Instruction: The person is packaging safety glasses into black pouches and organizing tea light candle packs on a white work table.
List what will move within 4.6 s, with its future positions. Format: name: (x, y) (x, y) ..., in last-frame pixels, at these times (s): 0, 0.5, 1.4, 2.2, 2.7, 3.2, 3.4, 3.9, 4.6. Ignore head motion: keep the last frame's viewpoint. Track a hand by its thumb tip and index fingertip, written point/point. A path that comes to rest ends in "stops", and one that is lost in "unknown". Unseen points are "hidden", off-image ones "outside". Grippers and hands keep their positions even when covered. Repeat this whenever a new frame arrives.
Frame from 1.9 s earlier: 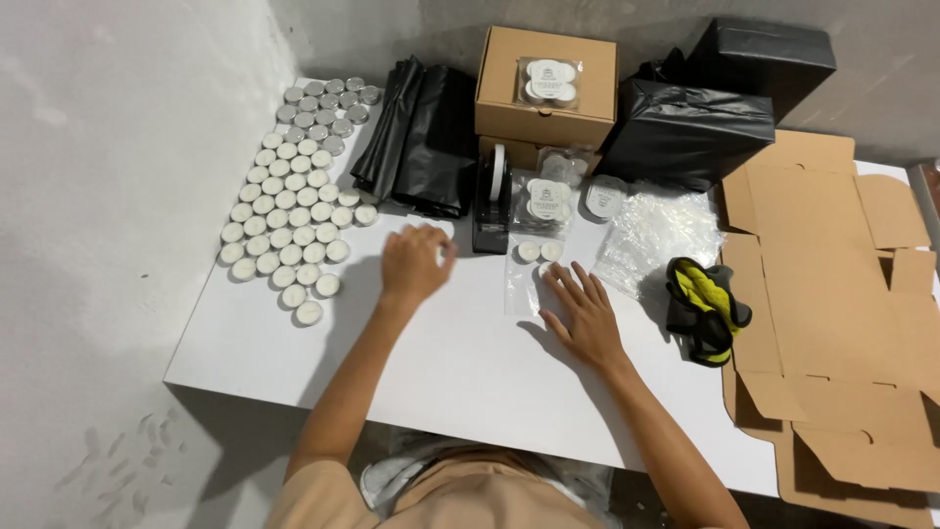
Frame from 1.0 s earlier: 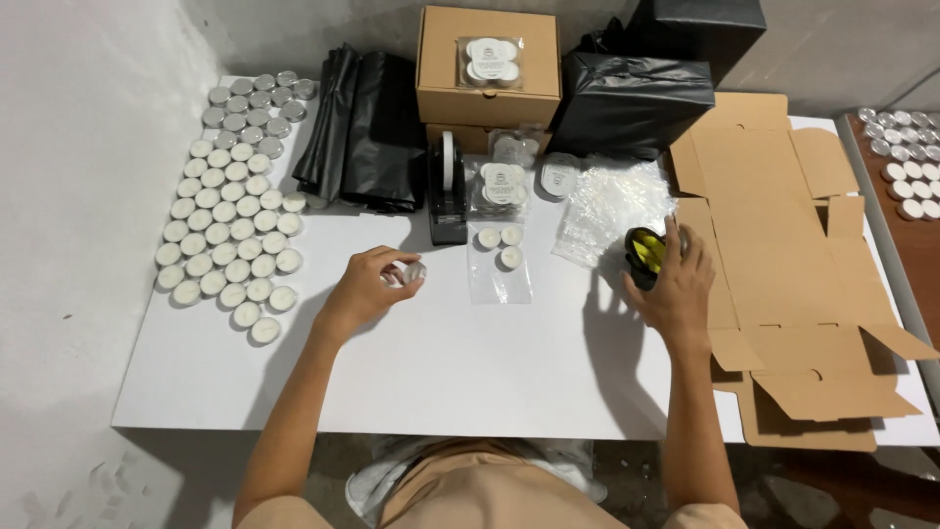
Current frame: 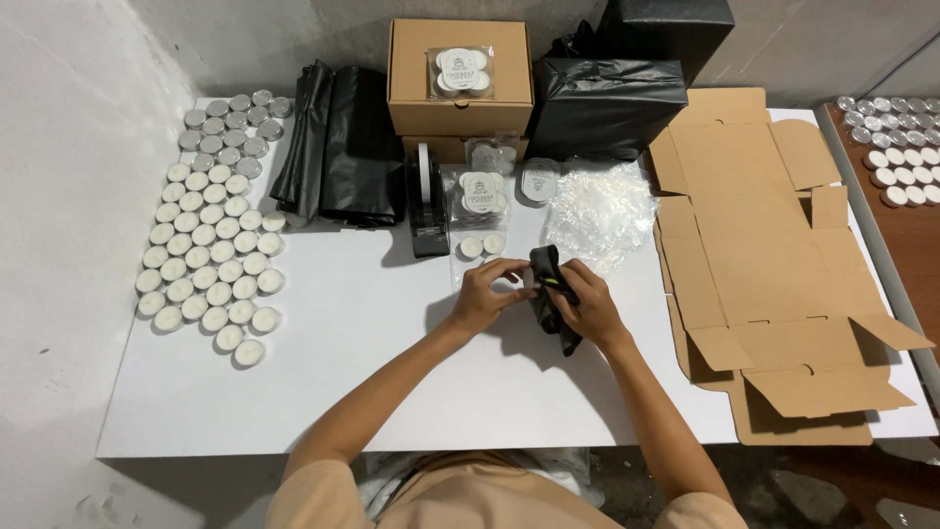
left hand: (536, 292)/(530, 264) (528, 289)/(523, 262) (522, 278)/(521, 256) (527, 287)/(524, 260) (527, 278)/(522, 253) (529, 281)/(523, 256) (529, 284)/(524, 258) (517, 273)/(514, 250) (527, 283)/(525, 261)
right hand: (549, 282)/(547, 273) (539, 290)/(535, 279) (547, 280)/(534, 271) (544, 277)/(531, 264) (544, 282)/(531, 269) (539, 283)/(525, 261) (540, 288)/(529, 268) (545, 288)/(531, 273) (543, 293)/(528, 276)

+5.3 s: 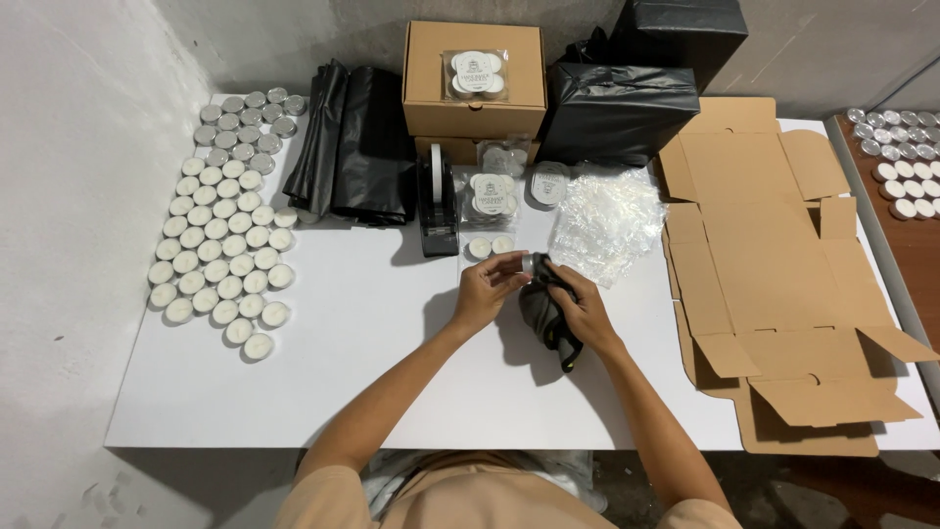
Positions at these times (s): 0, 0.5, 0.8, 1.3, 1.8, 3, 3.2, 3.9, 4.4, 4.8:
left hand: (533, 277)/(526, 253) (531, 276)/(527, 254) (530, 276)/(528, 255) (535, 290)/(529, 263) (535, 292)/(532, 267) (527, 280)/(524, 257) (538, 291)/(534, 261) (533, 301)/(526, 259) (535, 288)/(527, 261) (535, 289)/(528, 263)
right hand: (552, 283)/(538, 263) (540, 297)/(530, 273) (537, 300)/(532, 279) (547, 297)/(537, 272) (547, 304)/(533, 293) (550, 290)/(540, 262) (552, 289)/(544, 259) (546, 301)/(541, 268) (540, 297)/(529, 272) (538, 296)/(530, 270)

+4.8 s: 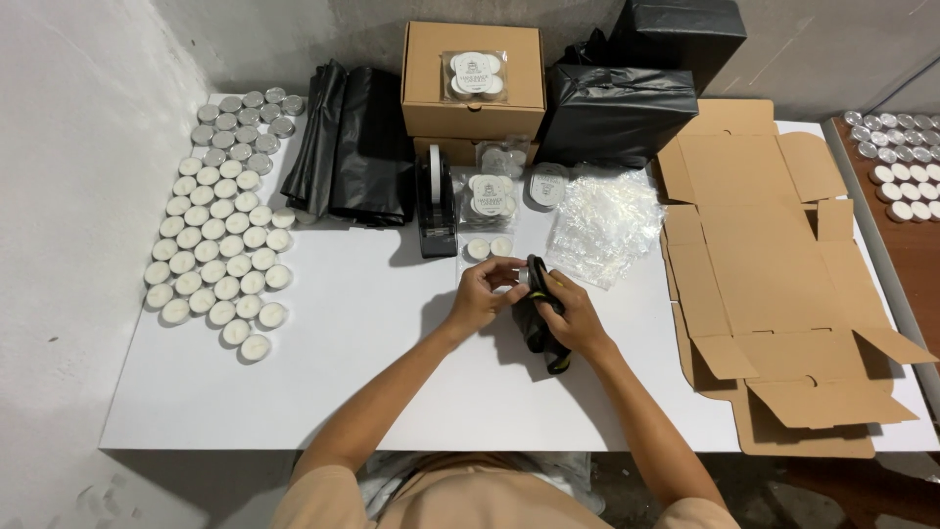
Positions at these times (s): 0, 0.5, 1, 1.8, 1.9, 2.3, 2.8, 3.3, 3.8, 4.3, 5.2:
left hand: (533, 290)/(526, 264) (530, 284)/(523, 260) (534, 286)/(526, 258) (518, 268)/(514, 261) (518, 267)/(516, 261) (519, 266)/(519, 259) (528, 277)/(524, 255) (535, 304)/(527, 263) (535, 286)/(532, 262) (528, 274)/(524, 257) (538, 289)/(531, 258)
right hand: (537, 297)/(528, 271) (535, 306)/(528, 278) (525, 317)/(519, 304) (533, 298)/(534, 277) (532, 296)/(536, 281) (532, 297)/(541, 284) (540, 301)/(534, 278) (547, 297)/(539, 266) (548, 305)/(536, 293) (551, 298)/(539, 282) (543, 294)/(540, 260)

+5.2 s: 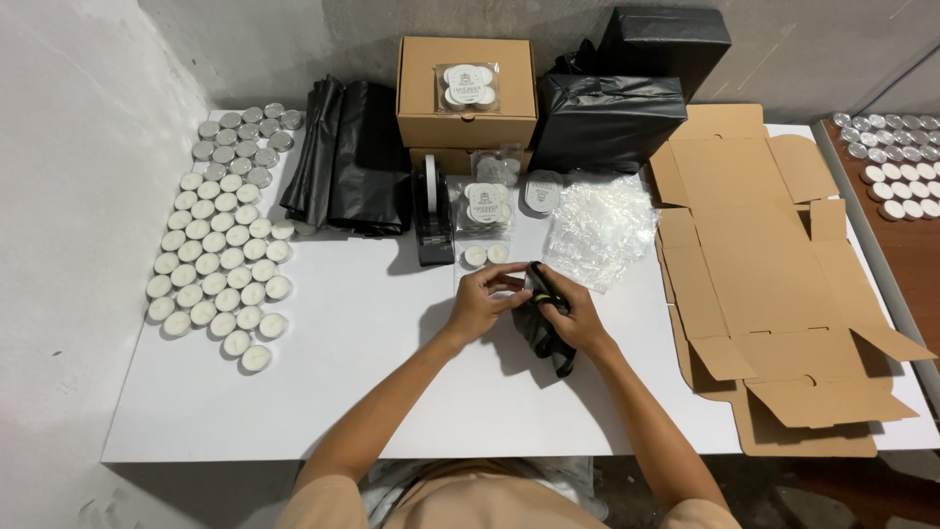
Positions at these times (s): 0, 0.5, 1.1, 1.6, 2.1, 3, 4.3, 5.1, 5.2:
right hand: (540, 299)/(536, 265) (543, 305)/(528, 289) (537, 300)/(525, 274) (532, 308)/(523, 281) (535, 304)/(526, 269) (539, 303)/(524, 280) (541, 309)/(529, 287) (537, 303)/(526, 278) (534, 306)/(521, 283)

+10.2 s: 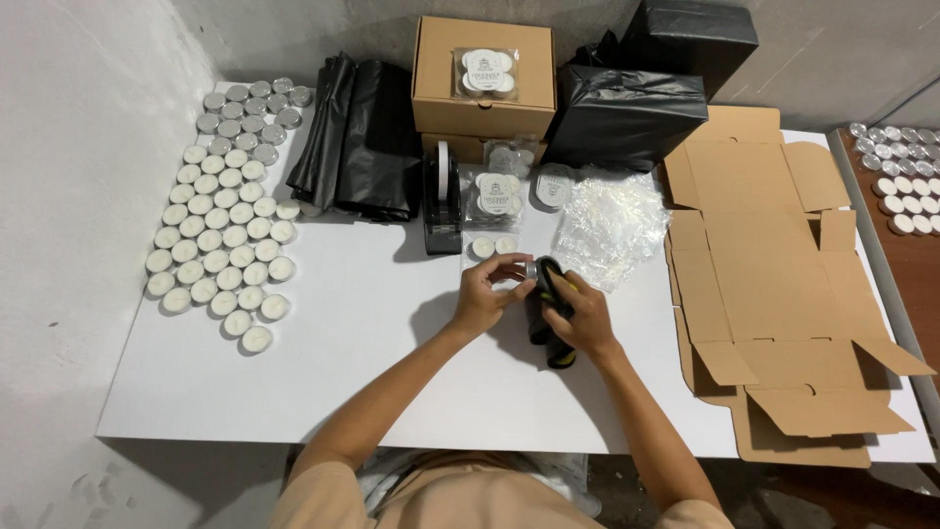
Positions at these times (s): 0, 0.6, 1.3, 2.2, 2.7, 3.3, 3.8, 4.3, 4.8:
white tea light candle in metal cup: (530, 270) (510, 294) (521, 298) (499, 307) (497, 298) (491, 294) (483, 275) (479, 267) (479, 267)
yellow and dark gray cloth: (549, 312) (617, 308) stops
clear plastic bag with tea lights: (492, 253) (492, 253) (489, 267) stops
left hand: (539, 284)/(529, 259) (512, 309)/(506, 253) (481, 306)/(474, 300) (467, 292)/(475, 288) (473, 297)/(477, 290) (476, 293)/(477, 290) (473, 297)/(471, 299) (469, 295)/(468, 287) (473, 291)/(470, 289)
right hand: (546, 303)/(542, 273) (545, 291)/(536, 260) (519, 303)/(514, 288) (505, 313)/(496, 301) (506, 303)/(498, 294) (500, 302)/(491, 300) (497, 295)/(491, 289) (504, 302)/(507, 295) (554, 211)/(553, 204)

